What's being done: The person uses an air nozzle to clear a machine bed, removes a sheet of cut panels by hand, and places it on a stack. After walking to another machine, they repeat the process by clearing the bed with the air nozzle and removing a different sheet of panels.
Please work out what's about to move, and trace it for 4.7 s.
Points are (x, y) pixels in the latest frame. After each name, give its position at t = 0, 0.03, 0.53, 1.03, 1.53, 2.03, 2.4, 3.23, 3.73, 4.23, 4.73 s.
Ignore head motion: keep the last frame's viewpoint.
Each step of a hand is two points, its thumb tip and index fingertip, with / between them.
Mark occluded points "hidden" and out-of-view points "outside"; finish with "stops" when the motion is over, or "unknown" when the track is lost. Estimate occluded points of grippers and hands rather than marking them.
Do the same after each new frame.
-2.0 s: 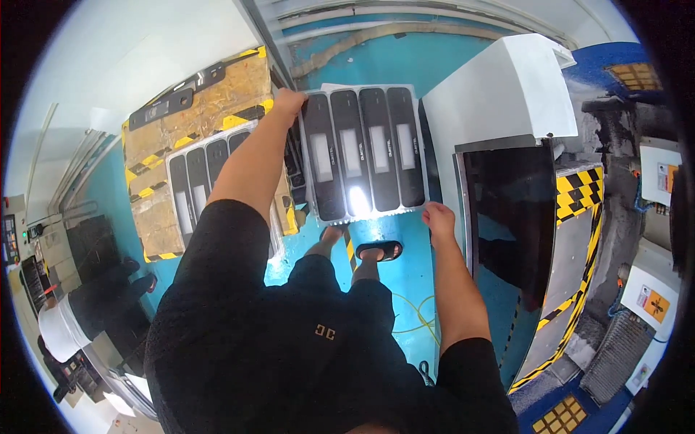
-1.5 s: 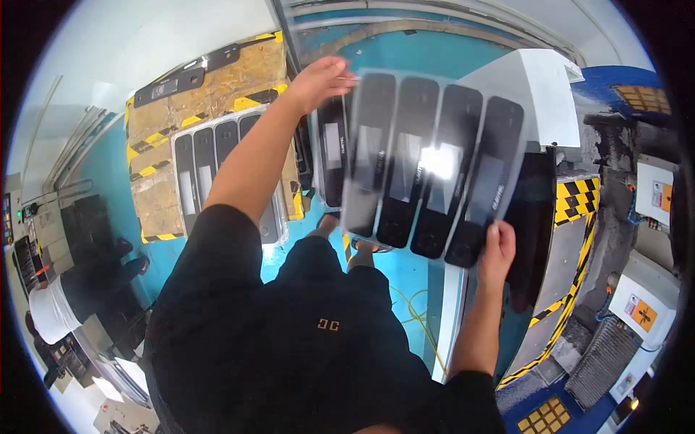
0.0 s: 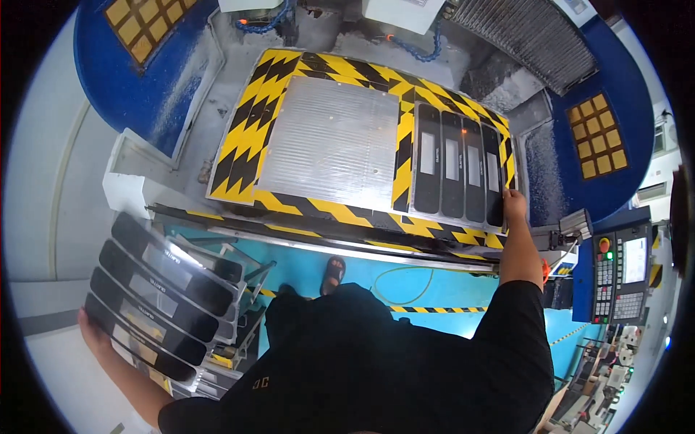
clear sheet with four black panels: (161, 298) (158, 294) (269, 178) (353, 134) (340, 135) stops
left hand: (81, 308)/(87, 298) (82, 302)/(83, 288) (182, 97)/(186, 94) (260, 126)/(266, 102) (262, 175)/(283, 147) (264, 174)/(284, 148) (264, 175)/(284, 149) (266, 177)/(284, 149) (266, 184)/(284, 148) stops
right hand: (505, 187)/(506, 191) (506, 190)/(508, 195) (370, 203)/(361, 193) (412, 163)/(410, 158) (397, 168)/(401, 170) (399, 169)/(403, 172) (399, 168)/(403, 173) (401, 171)/(405, 172) (401, 169)/(406, 171) (400, 171)/(406, 174) (398, 166)/(404, 169)

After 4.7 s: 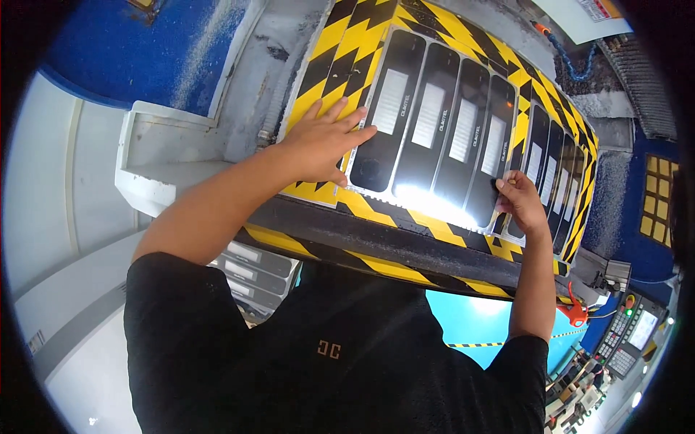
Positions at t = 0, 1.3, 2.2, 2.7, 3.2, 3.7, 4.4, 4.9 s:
right hand: (501, 178)/(504, 181) (482, 189)/(510, 156) (485, 191)/(512, 157) (486, 191)/(512, 156) (485, 190)/(512, 154) (487, 193)/(511, 159) (483, 192)/(509, 156) (502, 193)/(524, 161)

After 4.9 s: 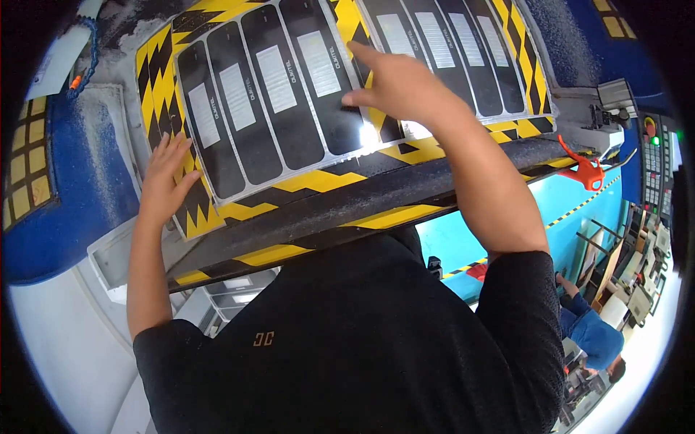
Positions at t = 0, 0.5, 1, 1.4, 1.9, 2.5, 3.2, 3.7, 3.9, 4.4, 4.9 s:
clear sheet with four black panels: (451, 41) (441, 44) (429, 45) (434, 44) (432, 43) (432, 42) (433, 43) (435, 44) (434, 44) (431, 45) (425, 47)
left hand: (195, 173)/(189, 139) (306, 128)/(304, 76) (379, 126)/(385, 78) (382, 123)/(387, 79) (381, 124)/(386, 81) (381, 125)/(385, 81) (386, 130)/(386, 80) (392, 133)/(393, 78) (391, 134)/(391, 74) unknown
right hand: (355, 100)/(358, 47) (514, 53)/(521, 38) (518, 55)/(509, 48) (519, 49)/(509, 51) (503, 59)/(508, 62) (504, 61)/(510, 63) (504, 61)/(511, 64) (504, 62)/(511, 64) (504, 61)/(512, 64) (504, 63)/(511, 64) (497, 61)/(506, 55)

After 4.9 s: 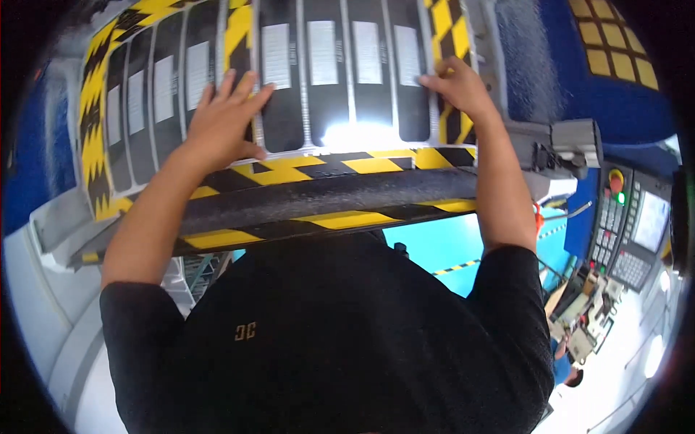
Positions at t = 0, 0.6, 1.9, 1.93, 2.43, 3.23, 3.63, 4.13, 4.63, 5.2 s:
clear sheet with four black panels: (344, 56) (342, 58) (349, 56) (345, 56) (347, 55) (364, 55) (358, 57) stops
left hand: (254, 151)/(269, 86) (252, 154)/(269, 88) (261, 135)/(271, 79) (260, 133)/(268, 79) (261, 143)/(270, 85) unknown
right hand: (423, 79)/(442, 74) (412, 86)/(433, 53) (446, 91)/(459, 56) (456, 93)/(467, 58) (571, 242)/(563, 192) (426, 88)/(443, 56) (424, 93)/(441, 59) (426, 92)/(441, 58) stops

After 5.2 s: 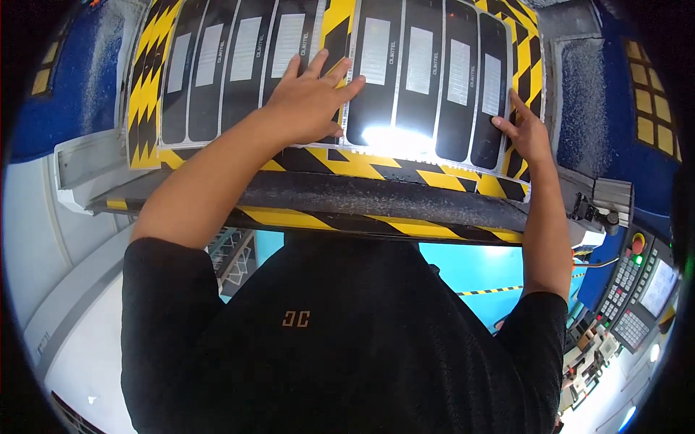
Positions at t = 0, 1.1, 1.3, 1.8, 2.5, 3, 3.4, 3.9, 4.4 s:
right hand: (498, 120)/(514, 93) (492, 119)/(511, 91) (490, 119)/(510, 91) (496, 120)/(513, 92) (517, 136)/(532, 107) (591, 256)/(597, 249) (551, 253)/(556, 247) (365, 311)/(363, 315) (381, 337)/(378, 335)

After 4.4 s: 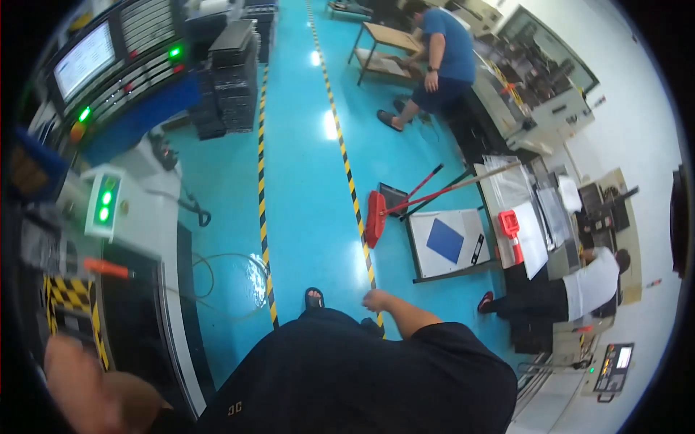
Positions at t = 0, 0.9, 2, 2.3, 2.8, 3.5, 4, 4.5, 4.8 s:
left hand: (123, 333)/(125, 324) (271, 114)/(269, 116) (292, 25)/(290, 28) (301, 22)/(300, 23) (307, 13)/(306, 13) (311, 4)/(309, 7) outside outside outside
right hand: (359, 304)/(361, 304) (357, 166)/(357, 173) (345, 75)/(345, 80) (352, 63)/(353, 67) (352, 20)/(353, 22) (349, 18)/(350, 20) (344, 1)/(344, 2) (341, 4)/(342, 5) outside

